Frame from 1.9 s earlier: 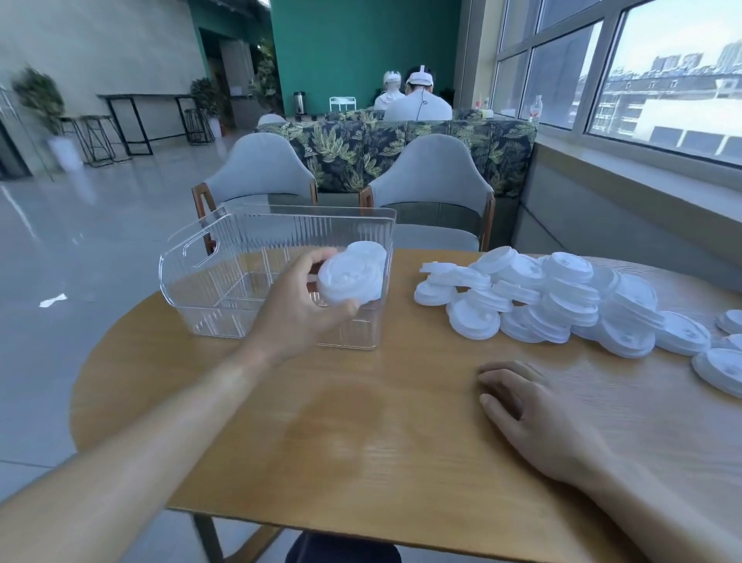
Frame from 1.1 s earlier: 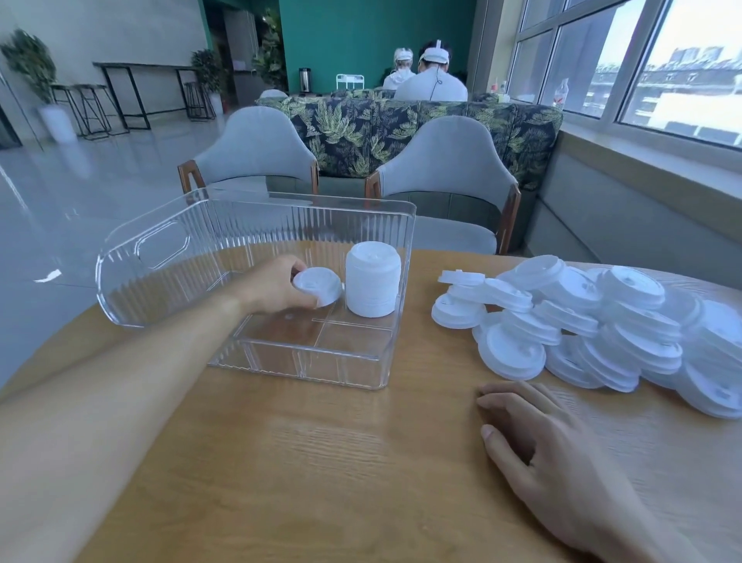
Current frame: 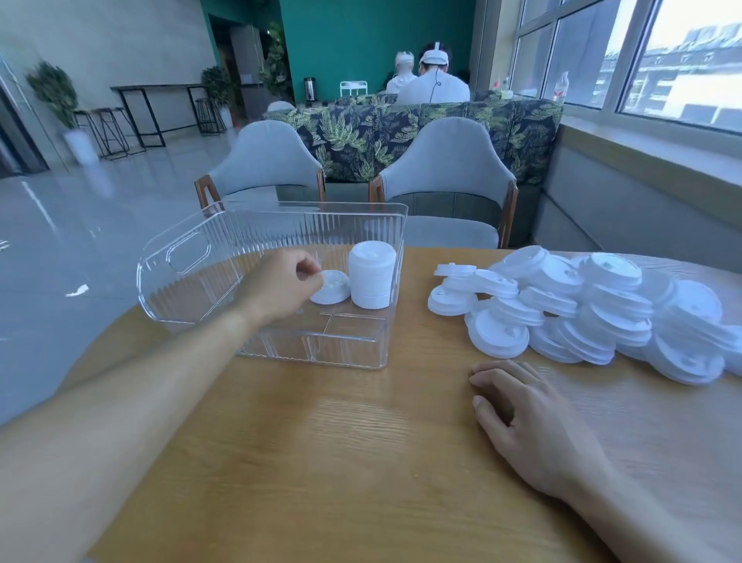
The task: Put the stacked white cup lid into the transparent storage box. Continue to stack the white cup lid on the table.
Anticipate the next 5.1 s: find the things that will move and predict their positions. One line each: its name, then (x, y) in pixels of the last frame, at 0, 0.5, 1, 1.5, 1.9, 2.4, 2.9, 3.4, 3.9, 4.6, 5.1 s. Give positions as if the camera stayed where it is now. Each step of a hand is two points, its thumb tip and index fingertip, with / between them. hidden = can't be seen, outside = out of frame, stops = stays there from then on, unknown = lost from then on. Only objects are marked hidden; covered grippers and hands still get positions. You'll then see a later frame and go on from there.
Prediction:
white cup lid: (499, 331) (499, 331) (499, 331) (499, 331) (499, 331) (499, 331) (502, 333) (500, 341) (511, 384) (507, 393) (497, 385)
white cup lid: (587, 340) (587, 340) (587, 340) (587, 340) (587, 340) (587, 340) (582, 335) (596, 354) (585, 417) (587, 424) (589, 430)
left hand: (319, 276)/(318, 277) (384, 337)/(370, 378) (513, 406)/(486, 359) (522, 364)/(473, 308) (528, 356)/(484, 303) (527, 347)/(487, 302) (524, 348)/(491, 303) (520, 359)/(487, 312) (534, 414)/(504, 349) (541, 423)/(496, 347) (523, 411)/(479, 346)
right hand: (477, 402)/(470, 390) (556, 445)/(546, 438) (635, 459)/(625, 444) (623, 392)/(655, 354) (600, 359)/(646, 321) (591, 346)/(643, 310) (578, 334)/(628, 304) (587, 362)/(612, 325) (587, 433)/(608, 384) (612, 457)/(602, 382) (620, 465)/(608, 387)

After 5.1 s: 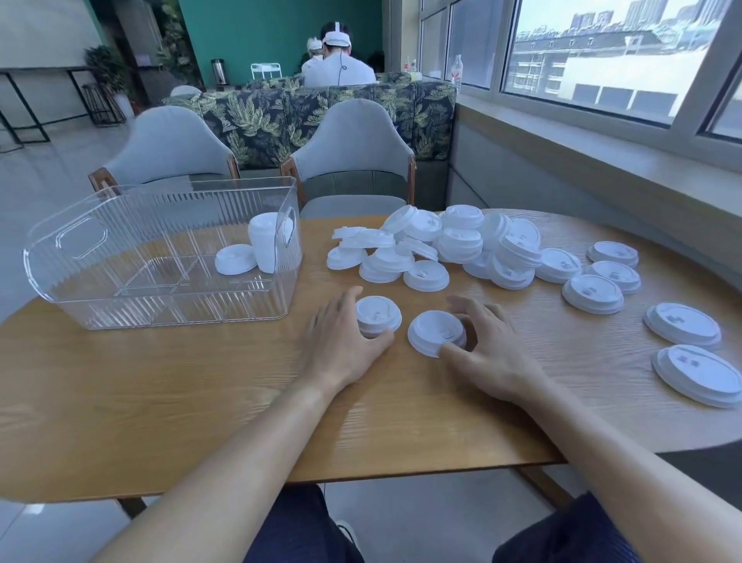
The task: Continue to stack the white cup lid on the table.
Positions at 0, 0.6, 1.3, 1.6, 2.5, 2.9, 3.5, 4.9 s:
white cup lid: (377, 315) (388, 308) (422, 315) (426, 323) (426, 326) (423, 323) (396, 308) (385, 303)
white cup lid: (425, 275) (425, 275) (425, 275) (425, 275) (425, 275) (425, 275) (425, 275) (432, 314)
left hand: (390, 327)/(357, 285) (400, 330)/(372, 282) (443, 335)/(407, 290) (450, 342)/(412, 299) (448, 346)/(419, 307) (440, 341)/(412, 302) (406, 328)/(389, 285) (394, 322)/(378, 287)
right hand: (445, 345)/(447, 299) (429, 350)/(443, 302) (460, 314)/(449, 301) (453, 318)/(442, 312) (450, 324)/(442, 314) (457, 311)/(450, 305) (441, 295)/(452, 286) (429, 326)/(447, 302)

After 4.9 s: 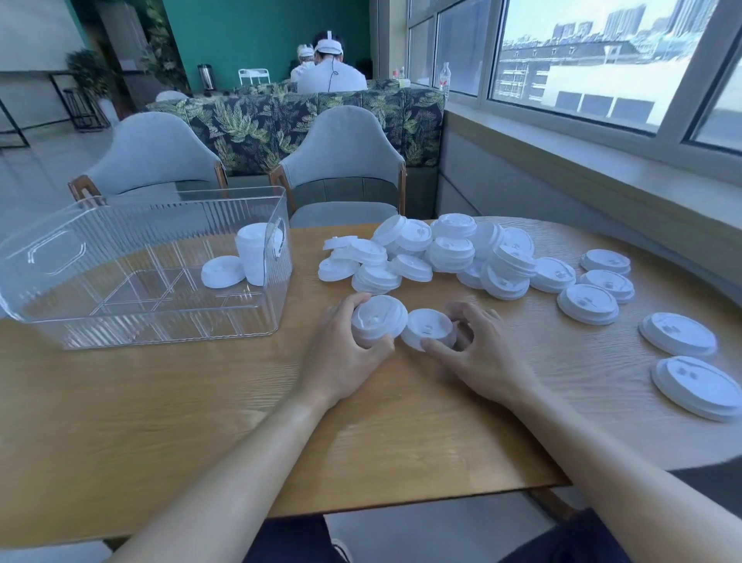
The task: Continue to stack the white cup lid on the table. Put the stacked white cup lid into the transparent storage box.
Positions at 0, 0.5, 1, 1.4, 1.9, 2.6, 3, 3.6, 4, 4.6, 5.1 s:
white cup lid: (379, 318) (387, 325) (402, 333) (411, 342) (412, 347) (412, 349) (397, 346) (288, 337) (189, 282) (206, 252) (214, 260)
white cup lid: (428, 329) (419, 351) (425, 358) (425, 364) (418, 362) (416, 363) hidden hidden hidden hidden hidden
left hand: (390, 338)/(372, 301) (396, 344)/(380, 304) (413, 359)/(394, 311) (420, 368)/(405, 315) (424, 374)/(408, 320) (424, 377)/(412, 328) (414, 367)/(391, 316) (300, 357)/(284, 310) (209, 304)/(190, 262) (219, 266)/(206, 240) (224, 275)/(214, 251)
right hand: (425, 341)/(442, 315) (416, 368)/(425, 319) (424, 369)/(424, 318) (443, 336)/(431, 321) (436, 336)/(426, 327) (435, 338)/(425, 326) (435, 343)/(435, 338) (351, 378)/(352, 365) (290, 361)/(295, 351) (278, 337)/(283, 327) (279, 339)/(283, 327)

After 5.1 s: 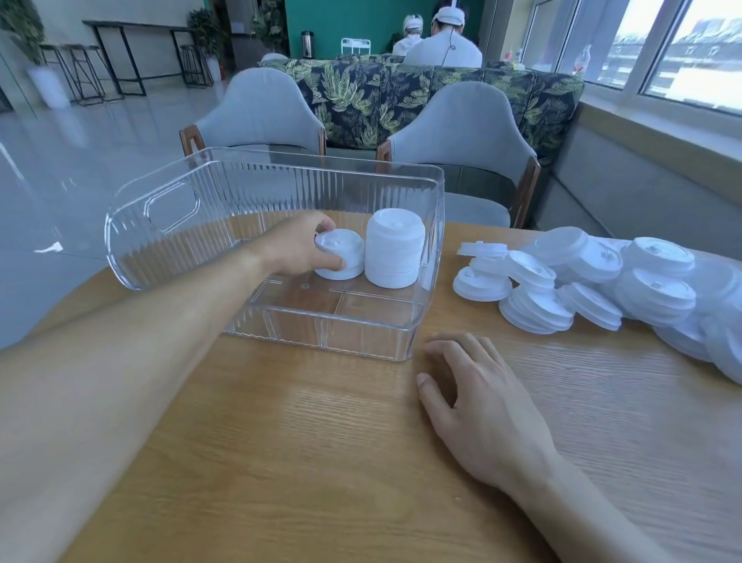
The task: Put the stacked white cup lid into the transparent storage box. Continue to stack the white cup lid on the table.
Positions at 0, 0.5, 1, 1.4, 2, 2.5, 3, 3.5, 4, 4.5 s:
white cup lid: outside outside outside outside outside outside outside outside outside (710, 339)
left hand: (343, 266)/(334, 234) (343, 273)/(334, 237) (352, 251)/(335, 217) (364, 239)/(363, 254) (562, 461)/(567, 468) (700, 468)/(686, 426) outside outside outside outside/(712, 318)
right hand: (423, 378)/(424, 358) (424, 376)/(423, 360) (426, 375)/(427, 361) (458, 397)/(456, 392) (690, 499)/(675, 478) outside outside outside outside outside

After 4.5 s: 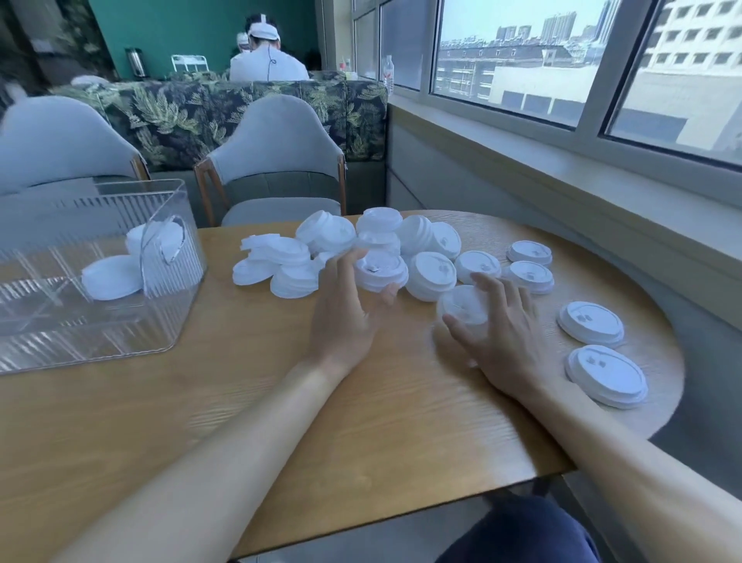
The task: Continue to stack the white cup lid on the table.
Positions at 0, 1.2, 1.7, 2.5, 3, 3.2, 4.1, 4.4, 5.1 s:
white cup lid: (380, 269) (288, 331) (313, 329) (349, 346) (348, 347) (349, 347) (396, 348) (429, 357) (412, 350)
white cup lid: (464, 309) (366, 349) (357, 350) (362, 359) (355, 359) (354, 359) hidden hidden hidden
white cup lid: (606, 375) (606, 375) (606, 375) (606, 375) (606, 375) (606, 375) (606, 375) (606, 375) (578, 368)
left hand: (393, 284)/(366, 255) (292, 350)/(269, 302) (327, 349)/(298, 307) (365, 368)/(341, 328) (366, 372)/(341, 329) (366, 373)/(341, 328) (418, 383)/(387, 334) (451, 387)/(418, 335) (431, 379)/(402, 331)
right hand: (447, 318)/(473, 278) (361, 377)/(366, 319) (355, 368)/(361, 323) (373, 339)/(365, 325) (371, 343)/(364, 327) (371, 342)/(363, 328) (492, 370)/(491, 344) (581, 376)/(605, 342) (552, 372)/(593, 337)

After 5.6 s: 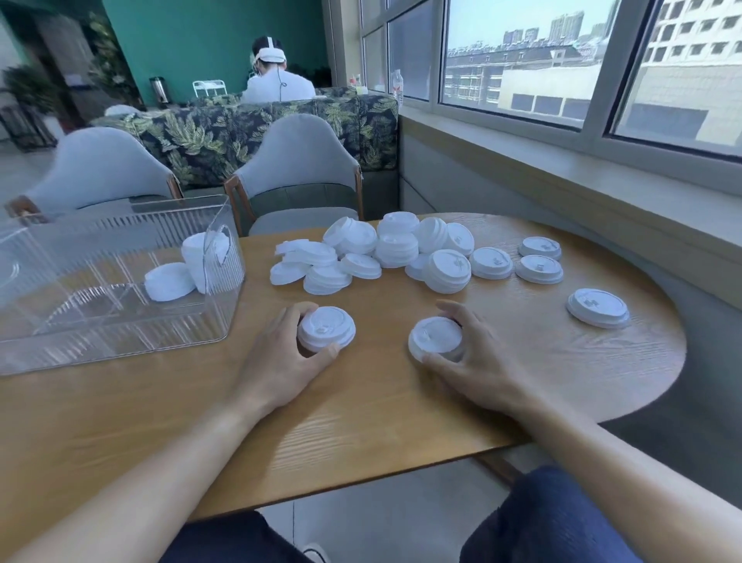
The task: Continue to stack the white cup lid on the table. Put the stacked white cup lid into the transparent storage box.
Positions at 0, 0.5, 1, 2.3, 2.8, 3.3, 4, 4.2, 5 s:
white cup lid: (326, 329) (294, 324) (297, 325) (352, 328) (354, 332) (351, 334) (170, 281) (130, 275) (161, 266)
white cup lid: (436, 339) (362, 334) (359, 334) (357, 343) (356, 344) (353, 348) hidden hidden hidden
left hand: (341, 347)/(319, 310) (306, 336)/(277, 303) (308, 337)/(279, 298) (364, 346)/(336, 298) (365, 350)/(341, 305) (369, 353)/(339, 311) (186, 309)/(155, 265) (148, 294)/(110, 263) (176, 277)/(162, 271)
right hand: (421, 355)/(437, 304) (364, 347)/(361, 307) (360, 353)/(370, 307) (374, 318)/(368, 311) (371, 325)/(366, 314) (369, 325)/(365, 314) (298, 350)/(301, 345) (279, 342)/(282, 342) (244, 322)/(246, 316)

